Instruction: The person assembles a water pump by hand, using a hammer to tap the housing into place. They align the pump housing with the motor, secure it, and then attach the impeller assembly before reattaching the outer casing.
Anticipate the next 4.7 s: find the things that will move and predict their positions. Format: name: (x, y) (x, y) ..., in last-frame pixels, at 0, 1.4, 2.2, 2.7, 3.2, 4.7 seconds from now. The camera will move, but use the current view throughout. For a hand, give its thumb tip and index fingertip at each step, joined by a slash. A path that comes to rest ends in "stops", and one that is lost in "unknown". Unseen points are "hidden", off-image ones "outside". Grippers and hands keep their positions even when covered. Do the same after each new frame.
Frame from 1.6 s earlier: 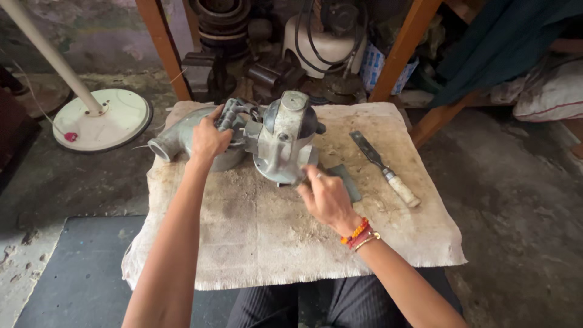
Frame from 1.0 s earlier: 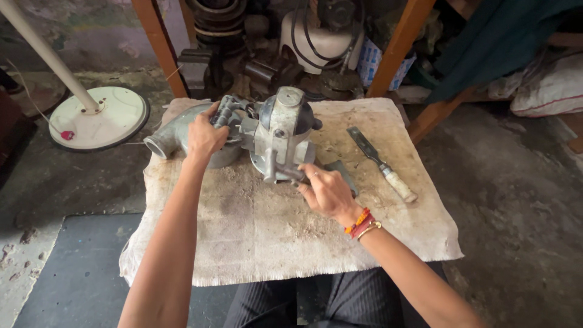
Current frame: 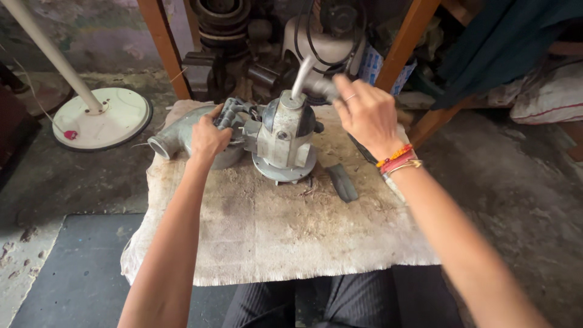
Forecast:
hammer with wooden handle: (351, 98) (342, 157) (326, 164) (331, 160) (332, 143) (334, 137)
left hand: (227, 128)/(221, 102) (289, 111)/(285, 92) (286, 105)/(282, 93) (288, 106)/(283, 92) (292, 104)/(280, 95) (288, 105)/(278, 94)
right hand: (334, 99)/(336, 77) (332, 170)/(351, 134) (317, 169)/(332, 139) (321, 171)/(338, 138) (334, 157)/(332, 135) (334, 150)/(330, 124)

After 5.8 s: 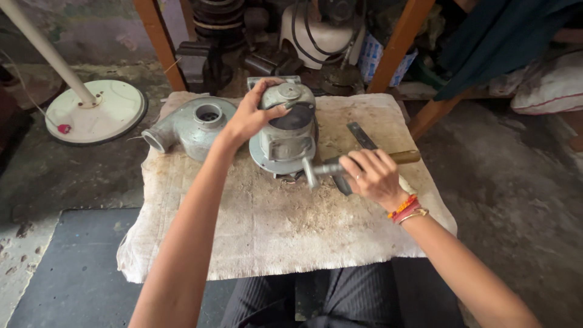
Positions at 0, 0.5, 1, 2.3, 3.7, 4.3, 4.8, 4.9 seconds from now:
hammer with wooden handle: (357, 165) (351, 164) (350, 161) (388, 140) stops
dark grey piece of sandpaper: (341, 182) (341, 182) (341, 182) (332, 163) (294, 168) (310, 156) (301, 163) (300, 164)
left hand: (287, 111)/(285, 85) (284, 110)/(287, 85) (283, 110)/(284, 85) (283, 109)/(276, 82) (257, 156)/(250, 143) (263, 163)/(252, 149) (260, 155)/(239, 136) (262, 157)/(242, 133)
right hand: (343, 167)/(343, 157) (340, 169)/(338, 156) (337, 165)/(336, 152) (323, 177)/(324, 160) (304, 174)/(293, 166) (313, 172)/(302, 161) (308, 180)/(294, 167) (307, 183)/(292, 167)

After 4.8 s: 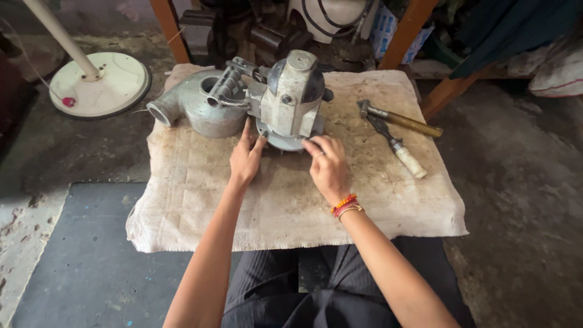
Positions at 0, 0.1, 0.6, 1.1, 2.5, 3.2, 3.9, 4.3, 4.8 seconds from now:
dark grey piece of sandpaper: (308, 142) (307, 143) (301, 147) (304, 144) (310, 141) (297, 122) (313, 118) (318, 116) (320, 112)
left hand: (266, 134)/(245, 113) (267, 136)/(248, 111) (271, 141)/(253, 114) (275, 146)/(246, 121) (282, 151)/(250, 123) (227, 159)/(248, 138) (293, 154)/(269, 117) (277, 118)/(277, 105) (299, 96)/(286, 46)
right hand: (315, 160)/(300, 146) (313, 162)/(298, 146) (308, 161)/(300, 148) (309, 160)/(302, 145) (316, 156)/(310, 140) (304, 133)/(290, 121) (324, 134)/(313, 121) (324, 137)/(312, 124) (316, 136)/(304, 121)

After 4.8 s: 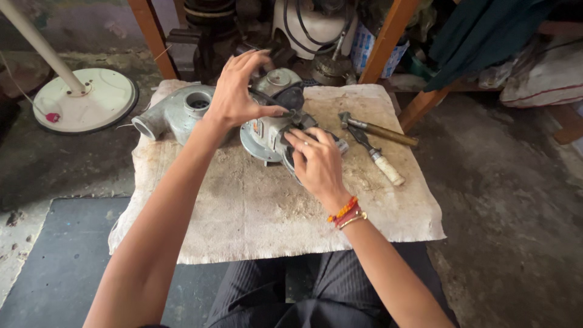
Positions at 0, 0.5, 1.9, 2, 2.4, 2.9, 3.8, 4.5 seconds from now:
left hand: (283, 109)/(269, 62) (282, 112)/(286, 68) stops
right hand: (300, 147)/(288, 134) (295, 144)/(286, 130) (297, 142)/(284, 136) (297, 141)/(287, 135) (308, 139)/(295, 131) (312, 137)/(302, 127) (300, 144)/(287, 135) (298, 143)/(286, 137)

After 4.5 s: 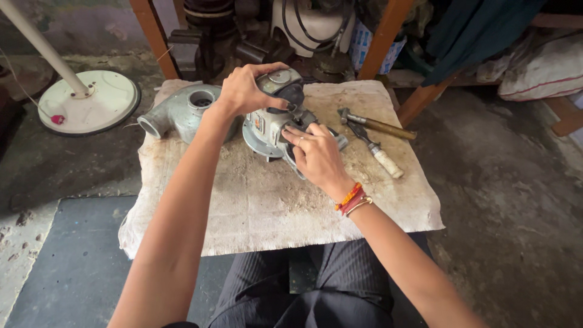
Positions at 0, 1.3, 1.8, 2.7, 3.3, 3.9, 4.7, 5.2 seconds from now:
dark grey piece of sandpaper: (304, 120) (297, 98) (304, 101) (295, 96) (289, 101) hidden hidden hidden
left hand: (285, 109)/(287, 67) (286, 150)/(246, 102) (275, 152)/(250, 103) (278, 153)/(250, 104) (279, 152)/(252, 102) (279, 152)/(250, 109) (288, 149)/(252, 112) (285, 151)/(251, 113)
right hand: (299, 139)/(287, 133) (296, 110)/(292, 97) (286, 114)/(278, 101) (291, 109)/(288, 96) (288, 113)/(284, 102) (293, 185)/(285, 164) (315, 162)/(304, 148) (309, 173)/(299, 155)

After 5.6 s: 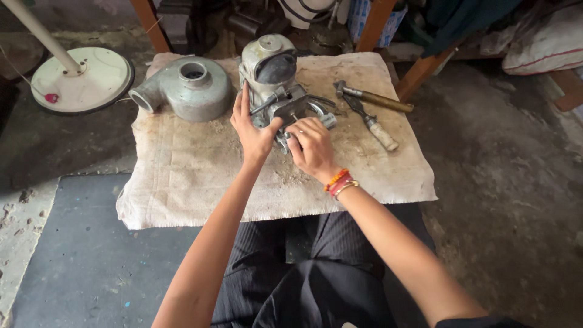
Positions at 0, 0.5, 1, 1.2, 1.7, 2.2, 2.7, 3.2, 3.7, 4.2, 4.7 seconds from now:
dark grey piece of sandpaper: hidden hidden hidden hidden (308, 142) (318, 60) (286, 49) (295, 60) (299, 72) (303, 113) (296, 121)
left hand: (279, 122)/(245, 84) (280, 124)/(247, 85) (280, 126)/(246, 85) (276, 127)/(247, 84) (234, 119)/(230, 77) (243, 129)/(187, 118) (221, 118)/(189, 99) (218, 116)/(192, 98) stops
right hand: (289, 137)/(289, 132) (297, 134)/(296, 129) (305, 141)/(300, 131) (318, 139)/(310, 120) (315, 154)/(310, 143) (316, 79)/(322, 54) (291, 64)/(294, 56) (298, 71)/(296, 49) (297, 89)/(303, 67) (310, 128)/(302, 113) (309, 135)/(295, 123)

